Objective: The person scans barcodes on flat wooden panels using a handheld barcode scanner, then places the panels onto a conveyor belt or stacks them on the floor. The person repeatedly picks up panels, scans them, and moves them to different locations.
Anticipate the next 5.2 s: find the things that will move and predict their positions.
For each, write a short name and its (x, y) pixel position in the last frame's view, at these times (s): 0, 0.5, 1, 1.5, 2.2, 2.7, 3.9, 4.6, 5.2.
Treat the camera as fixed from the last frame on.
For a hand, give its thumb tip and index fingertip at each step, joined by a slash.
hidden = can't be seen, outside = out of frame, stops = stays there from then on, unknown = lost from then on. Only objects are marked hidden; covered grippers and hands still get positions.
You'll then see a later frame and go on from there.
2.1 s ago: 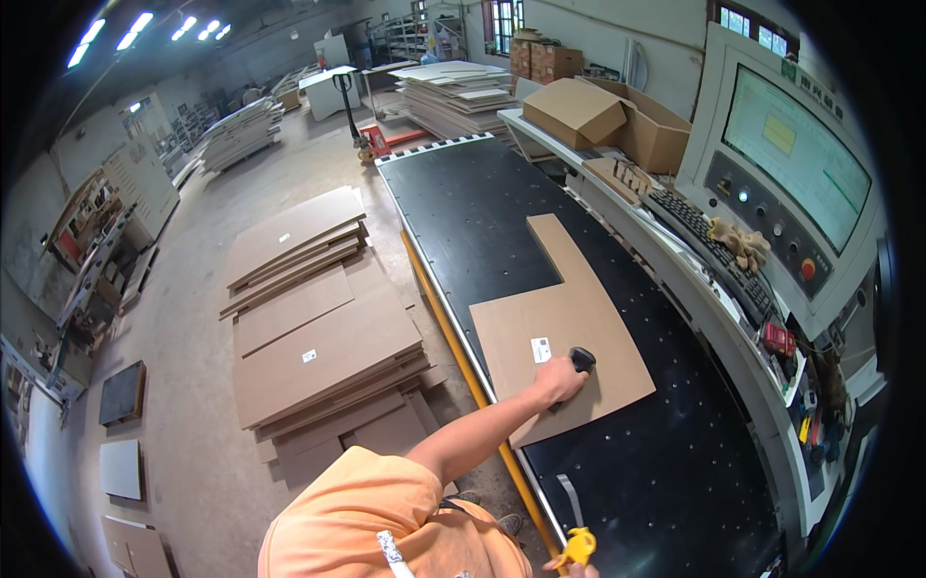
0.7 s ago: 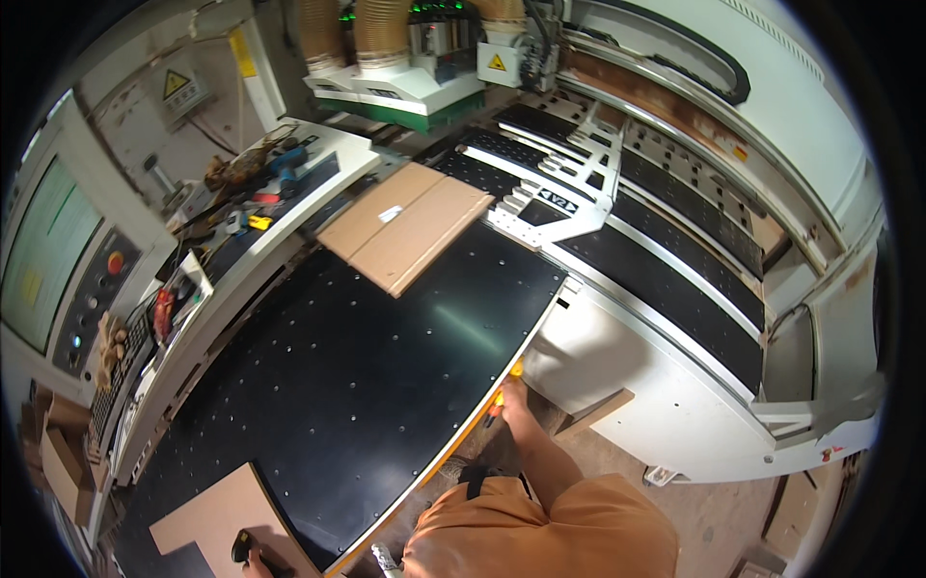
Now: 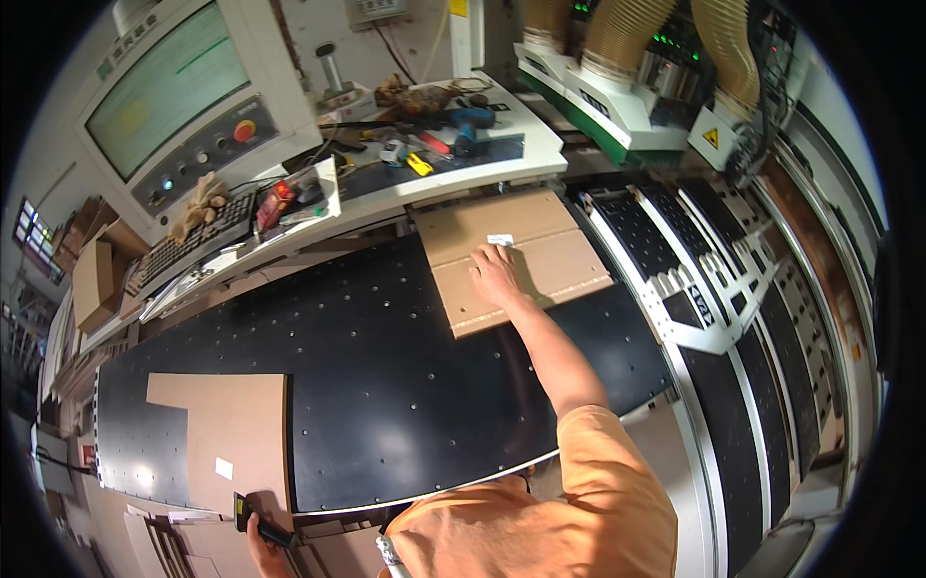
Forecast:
black handheld barcode scanner: (249, 519) (270, 509) (355, 466) (324, 432) (262, 454) (271, 438) (314, 537) outside outside
L-shaped wooden panel: (236, 438) (236, 438) (298, 384) (460, 298) (522, 214) (556, 193) (539, 237) hidden hidden
small grooved wooden panel: (514, 257) (471, 310) (419, 375) (326, 412) (298, 413) (298, 413) (362, 426) outside outside
left hand: (251, 515)/(265, 523) (275, 507)/(275, 504) (367, 466)/(370, 456) (343, 434)/(338, 428) (269, 450)/(277, 459) (281, 437)/(291, 443) (327, 538)/(328, 528) outside outside
right hand: (473, 268)/(475, 254) (429, 346)/(436, 328) (365, 399)/(371, 397) (563, 312)/(556, 308) (499, 283)/(497, 267) (541, 268)/(538, 252) (442, 365)/(441, 350) outside outside

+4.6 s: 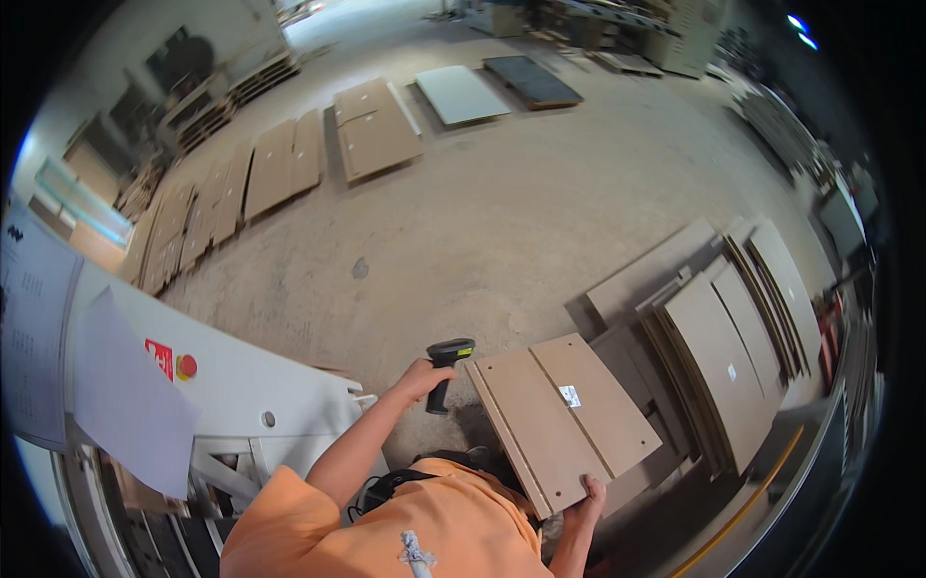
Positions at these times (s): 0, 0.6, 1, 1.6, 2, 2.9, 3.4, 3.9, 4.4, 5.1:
black handheld barcode scanner: (447, 361) (332, 380) (323, 359) (395, 315) (369, 305) (476, 339) (597, 313) (664, 291) (679, 296) (542, 223)
small grooved wooden panel: (561, 416) (426, 288) (321, 306) (297, 369) (305, 373) hidden hidden hidden hidden hidden
long rectangular wooden panel: (721, 370) (721, 370) (721, 370) (721, 370) (721, 370) (721, 370) (721, 370) (721, 370) (725, 353) (618, 300)
left hand: (454, 373)/(444, 382) (342, 387)/(339, 400) (328, 359)/(330, 376) (391, 297)/(406, 317) (368, 287)/(380, 303) (478, 321)/(489, 320) (584, 315)/(581, 313) (663, 297)/(654, 296) (677, 305)/(673, 304) (548, 231)/(543, 235)
right hand: (589, 478)/(589, 472) (449, 287)/(449, 287) (329, 298)/(334, 296) (311, 361)/(310, 361) (343, 349)/(345, 351) (449, 360)/(450, 366) (525, 443)/(524, 448) (508, 421)/(491, 423) (587, 395)/(580, 398) (667, 339)/(659, 335)

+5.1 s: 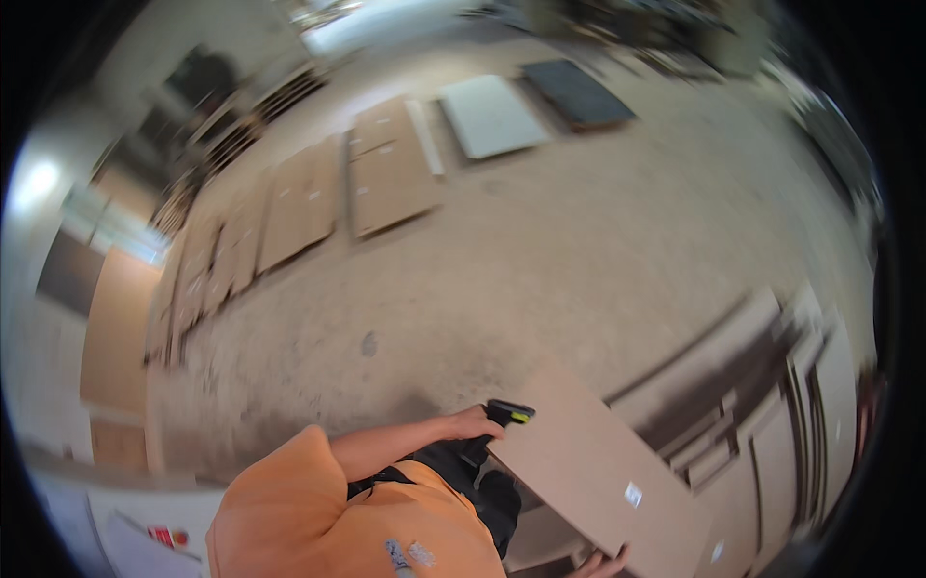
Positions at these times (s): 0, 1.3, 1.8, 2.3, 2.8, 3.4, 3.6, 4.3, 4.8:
black handheld barcode scanner: (501, 419) (198, 393) (160, 396) (130, 398) (121, 405) (112, 363) (115, 355) (137, 325) (138, 320)
long rectangular wooden panel: (600, 470) (242, 321) (180, 320) (154, 343) (143, 362) (136, 347) (139, 338) (157, 307) (157, 283)
left hand: (504, 435)/(497, 436) (196, 389)/(204, 394) (160, 394)/(165, 394) (129, 396)/(135, 399) (120, 405)/(124, 406) (112, 360)/(115, 363) (115, 353)/(117, 355) (137, 323)/(139, 326) (137, 322)/(139, 324)
right hand: (628, 542)/(627, 528) (253, 282)/(258, 282) (173, 296)/(175, 293) (148, 315)/(151, 316) (137, 338)/(141, 337) (134, 341)/(136, 343) (135, 334)/(137, 335) (147, 319)/(148, 321) (143, 318)/(146, 316)

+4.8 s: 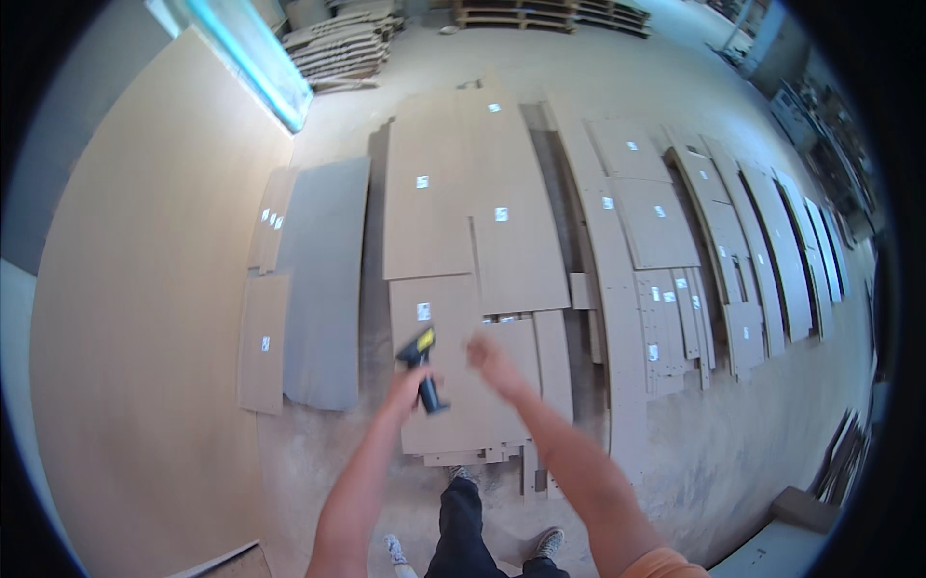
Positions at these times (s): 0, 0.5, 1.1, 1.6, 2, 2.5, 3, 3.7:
black handheld barcode scanner: (421, 358) (621, 547) (778, 511) (810, 510) (841, 478) hidden hidden hidden
left hand: (428, 368)/(432, 377) (626, 557)/(615, 561) (774, 521)/(769, 519) (810, 512)/(807, 507) (841, 481)/(839, 479) unknown
right hand: (471, 351)/(469, 339) (636, 563)/(636, 556) (732, 565)/(723, 565) (707, 559)/(698, 562) (808, 510)/(800, 514) (798, 501)/(795, 501) (817, 490)/(814, 491) (833, 485)/(833, 484)

